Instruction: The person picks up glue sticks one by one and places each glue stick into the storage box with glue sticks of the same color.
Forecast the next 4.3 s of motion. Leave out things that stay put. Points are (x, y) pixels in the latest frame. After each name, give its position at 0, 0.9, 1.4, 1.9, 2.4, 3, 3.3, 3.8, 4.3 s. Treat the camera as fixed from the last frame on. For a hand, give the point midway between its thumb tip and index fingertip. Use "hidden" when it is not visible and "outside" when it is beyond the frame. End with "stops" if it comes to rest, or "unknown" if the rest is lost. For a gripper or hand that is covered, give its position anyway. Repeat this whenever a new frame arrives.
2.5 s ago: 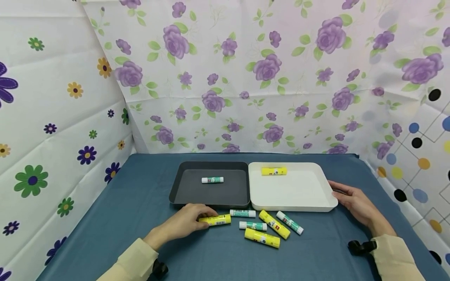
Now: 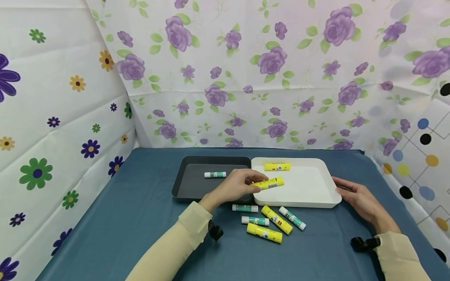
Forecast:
yellow glue stick: (268, 183) (276, 170) (278, 167) (282, 166) (280, 167) (279, 169) (278, 171) stops
left hand: (261, 184) (268, 170) (271, 166) (276, 165) (274, 165) (273, 168) stops

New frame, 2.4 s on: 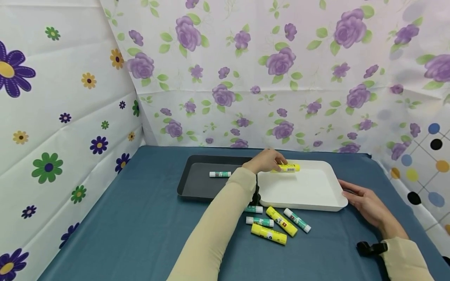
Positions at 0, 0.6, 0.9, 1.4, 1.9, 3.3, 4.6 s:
left hand: (280, 166) (279, 169) (279, 170) (277, 171) (278, 169) (263, 177) (254, 211)

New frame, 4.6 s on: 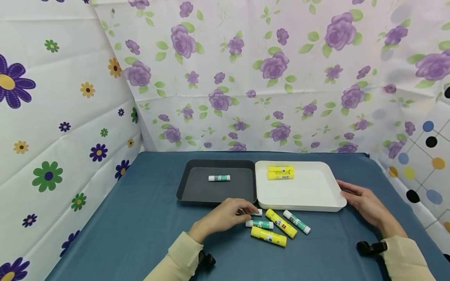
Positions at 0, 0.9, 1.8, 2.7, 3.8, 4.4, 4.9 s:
green and white glue stick: (259, 224) (260, 224) (255, 223) (253, 222) (249, 205) (243, 196) (237, 191)
left hand: (252, 213) (252, 219) (247, 219) (249, 219) (245, 203) (239, 195) (232, 190)

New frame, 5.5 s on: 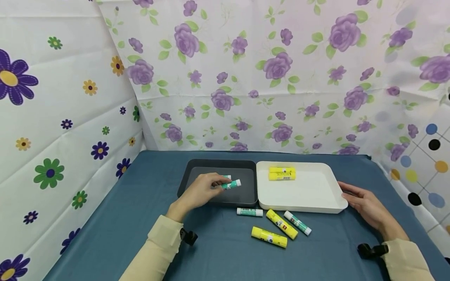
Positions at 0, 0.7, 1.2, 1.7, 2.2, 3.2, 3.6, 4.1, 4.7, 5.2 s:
green and white glue stick: (229, 185) (224, 168) (224, 161) (220, 163) (218, 167) (216, 169) (218, 175) stops
left hand: (225, 184) (218, 168) (218, 160) (215, 163) (213, 165) (211, 169) (211, 165) (215, 163) (219, 164) (227, 169)

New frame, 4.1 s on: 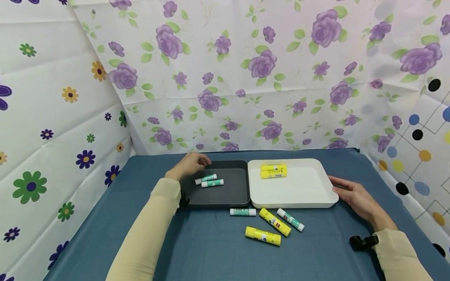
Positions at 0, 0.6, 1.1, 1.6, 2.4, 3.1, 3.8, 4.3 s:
left hand: (206, 164) (210, 165) (217, 170) (225, 177) (233, 187) (239, 196) (239, 202) (241, 209)

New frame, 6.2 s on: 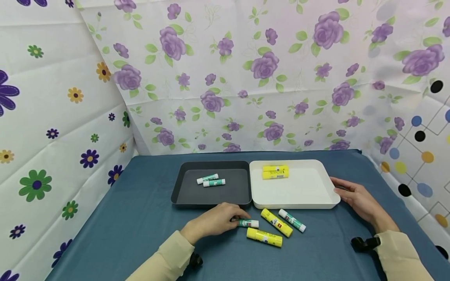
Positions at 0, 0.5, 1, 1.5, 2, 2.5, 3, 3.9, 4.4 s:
green and white glue stick: (246, 223) (245, 222) (244, 220) (245, 217) (243, 202) (238, 191) (230, 186) (218, 184) (217, 182)
left hand: (243, 218) (242, 219) (242, 217) (242, 215) (239, 201) (233, 190) (226, 185) (214, 183) (213, 180)

